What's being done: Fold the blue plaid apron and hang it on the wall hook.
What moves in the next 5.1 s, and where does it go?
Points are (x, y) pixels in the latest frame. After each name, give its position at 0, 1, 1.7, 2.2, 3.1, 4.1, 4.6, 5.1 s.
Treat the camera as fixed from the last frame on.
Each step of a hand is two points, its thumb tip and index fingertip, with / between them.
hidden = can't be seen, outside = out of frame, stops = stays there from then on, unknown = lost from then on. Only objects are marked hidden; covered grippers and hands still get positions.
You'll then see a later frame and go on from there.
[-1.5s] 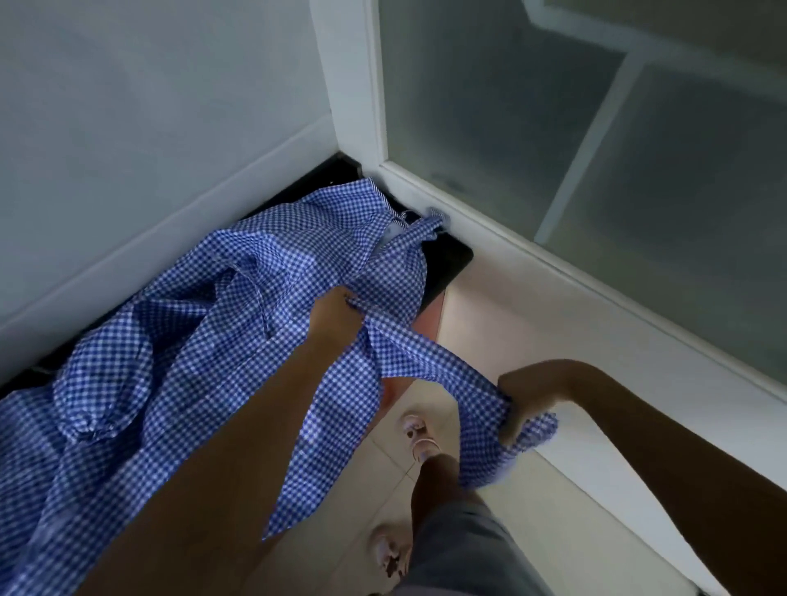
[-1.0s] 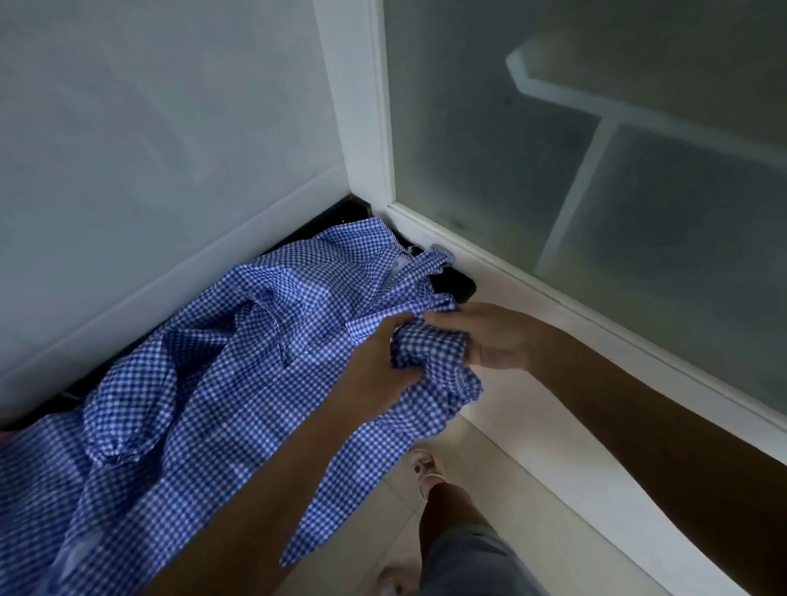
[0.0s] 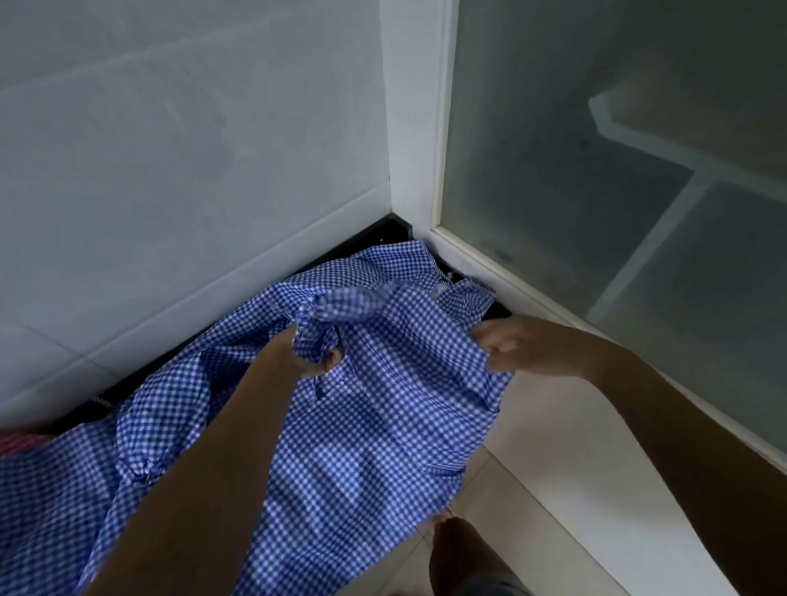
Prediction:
blue plaid apron: (295, 436) (275, 396) (279, 395) (260, 413) (260, 412) (243, 422) (247, 436) (227, 440)
left hand: (323, 324)/(334, 329) (371, 315)/(351, 328) (367, 321)/(345, 319) (373, 405)/(363, 393) (355, 375)/(375, 333) (361, 366)/(365, 343) (361, 378)/(369, 357) (375, 385)/(365, 351)
right hand: (479, 366)/(480, 376) (455, 355)/(448, 345) (432, 359)/(433, 353) (434, 335)/(434, 336) (431, 313)/(421, 320) (337, 243)/(342, 244) (286, 341)/(227, 310) (312, 217)/(310, 221)

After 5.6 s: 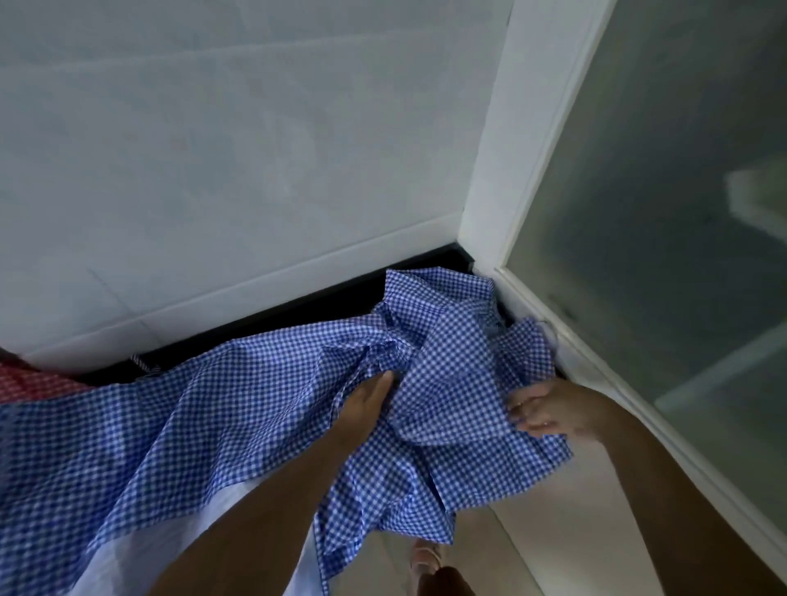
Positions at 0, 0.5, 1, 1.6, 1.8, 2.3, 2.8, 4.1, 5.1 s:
blue plaid apron: (277, 436) (269, 427) (268, 414) (265, 409) (263, 418) (263, 443) (269, 458) (261, 429) (228, 462)
left hand: (390, 378)/(409, 380) (407, 331)/(402, 359) (380, 346)/(382, 350) (362, 331)/(368, 347) (367, 330)/(368, 340) (369, 500)/(324, 470) (278, 554)/(288, 535) (192, 521)/(192, 505) (46, 585)/outside
right hand: (517, 414)/(505, 405) (468, 352)/(462, 348) (466, 313)/(475, 323) (454, 252)/(455, 248) (415, 349)/(409, 344) (384, 445)/(388, 389) (395, 450)/(392, 396) (257, 535)/(271, 468) outside

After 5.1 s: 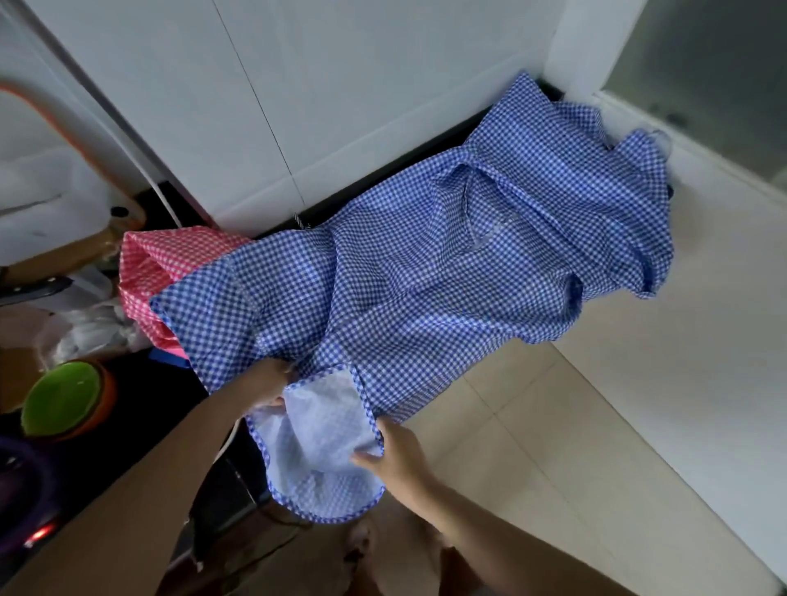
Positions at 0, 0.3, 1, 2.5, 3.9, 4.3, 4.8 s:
blue plaid apron: (412, 276) (402, 286) (360, 293) (313, 309) (531, 205) (515, 213) (521, 210)
left hand: (304, 374)/(300, 392) (291, 367)/(278, 378) (210, 350)/(200, 371) (74, 305)/(88, 317) (579, 70)/(552, 50) (558, 175)/(522, 138) (551, 174)/(519, 137)
right hand: (353, 452)/(375, 446) (287, 516)/(272, 469) (276, 445)/(280, 409) (197, 436)/(219, 419) (613, 157)/(624, 152) (619, 157)/(617, 164) (584, 239)/(610, 240)

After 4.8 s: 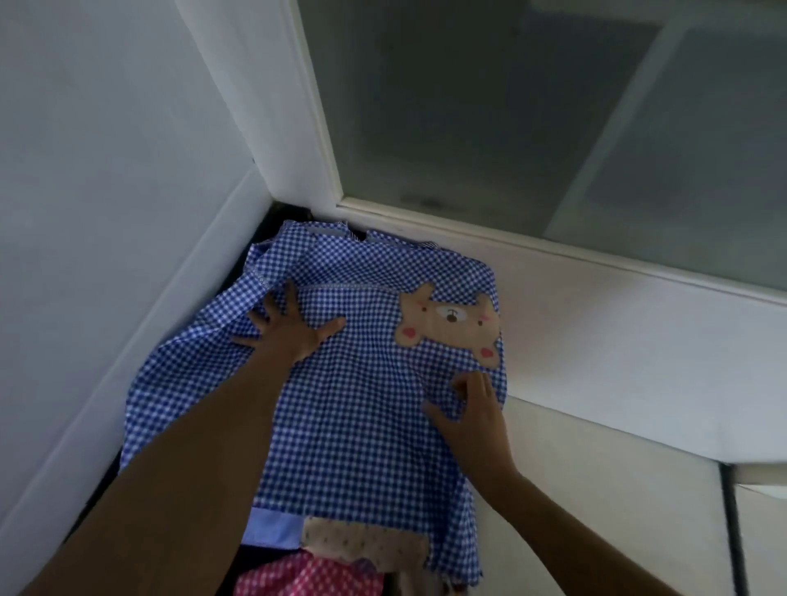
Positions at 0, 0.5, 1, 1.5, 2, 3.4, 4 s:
blue plaid apron: (338, 393) (328, 392) (331, 406) (331, 422) (330, 419) (315, 541) (314, 508)
left hand: (348, 318)/(289, 283) (368, 462)/(340, 411) (385, 512)/(339, 452) (381, 589)/(333, 457) outside/(308, 474) outside/(208, 591) outside/(226, 499)
right hand: (424, 403)/(449, 392) (429, 522)/(492, 495) (459, 542)/(452, 562) (512, 553)/(521, 559) (359, 579)/(364, 489) (432, 402)/(435, 428) (418, 400)/(420, 404)

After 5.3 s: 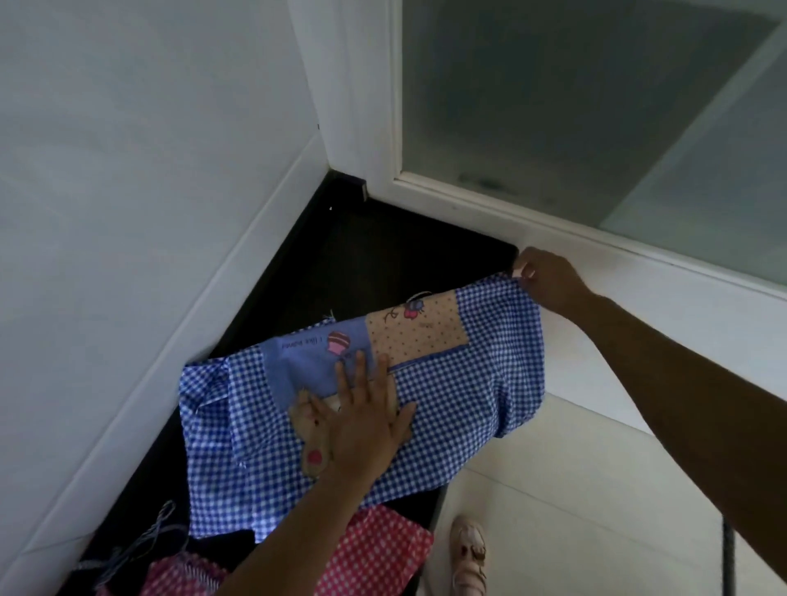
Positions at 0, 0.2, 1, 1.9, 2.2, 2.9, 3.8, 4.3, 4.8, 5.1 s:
blue plaid apron: (363, 399) (359, 403) (379, 400) (376, 395) (368, 401) (415, 364) (343, 408) (351, 408) (380, 474) (390, 469)
left hand: (408, 396)/(374, 360) (407, 397)/(371, 354) (401, 397)/(374, 354) (402, 397)/(371, 357) (406, 397)/(373, 357) (465, 350)/(432, 294) (302, 429)/(276, 425) (317, 433)/(329, 436) (322, 551)/(311, 445) outside/(372, 478)
right hand: (524, 282)/(520, 274) (539, 341)/(546, 360) (584, 409)/(573, 405) (603, 380)/(566, 389) (511, 408)/(458, 417) (522, 332)/(525, 320) (319, 536)/(318, 453) (349, 508)/(340, 436) (450, 471)/(432, 470) (446, 495)/(423, 490)

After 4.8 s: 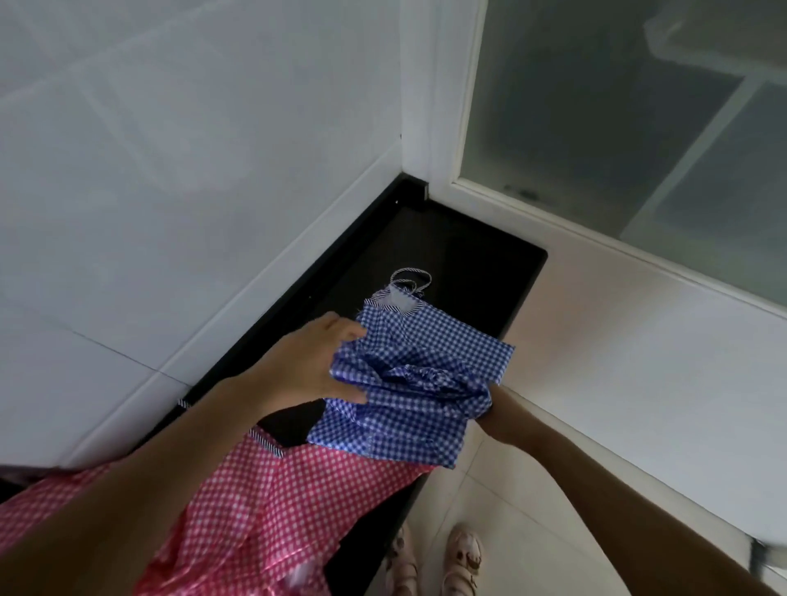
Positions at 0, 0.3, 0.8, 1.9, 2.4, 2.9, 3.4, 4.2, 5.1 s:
blue plaid apron: (412, 379) (417, 389) (413, 395) (434, 353) (434, 360) (437, 357) (425, 349) (405, 369) (403, 351)
left hand: (367, 400)/(369, 337) (374, 478)/(402, 395) (374, 493)/(399, 406) (442, 403)/(468, 322) (436, 369)/(436, 359) (444, 355)/(438, 346) (405, 400)/(433, 360) (406, 437)/(426, 398) (390, 363)/(380, 364)
right hand: (465, 400)/(450, 399) (459, 417)/(441, 413) (446, 438)/(433, 429) (478, 354)/(465, 353) (476, 361)/(468, 358) (462, 375)/(510, 357) (467, 392)/(460, 388) (444, 469)/(414, 395) (425, 361)/(428, 364)

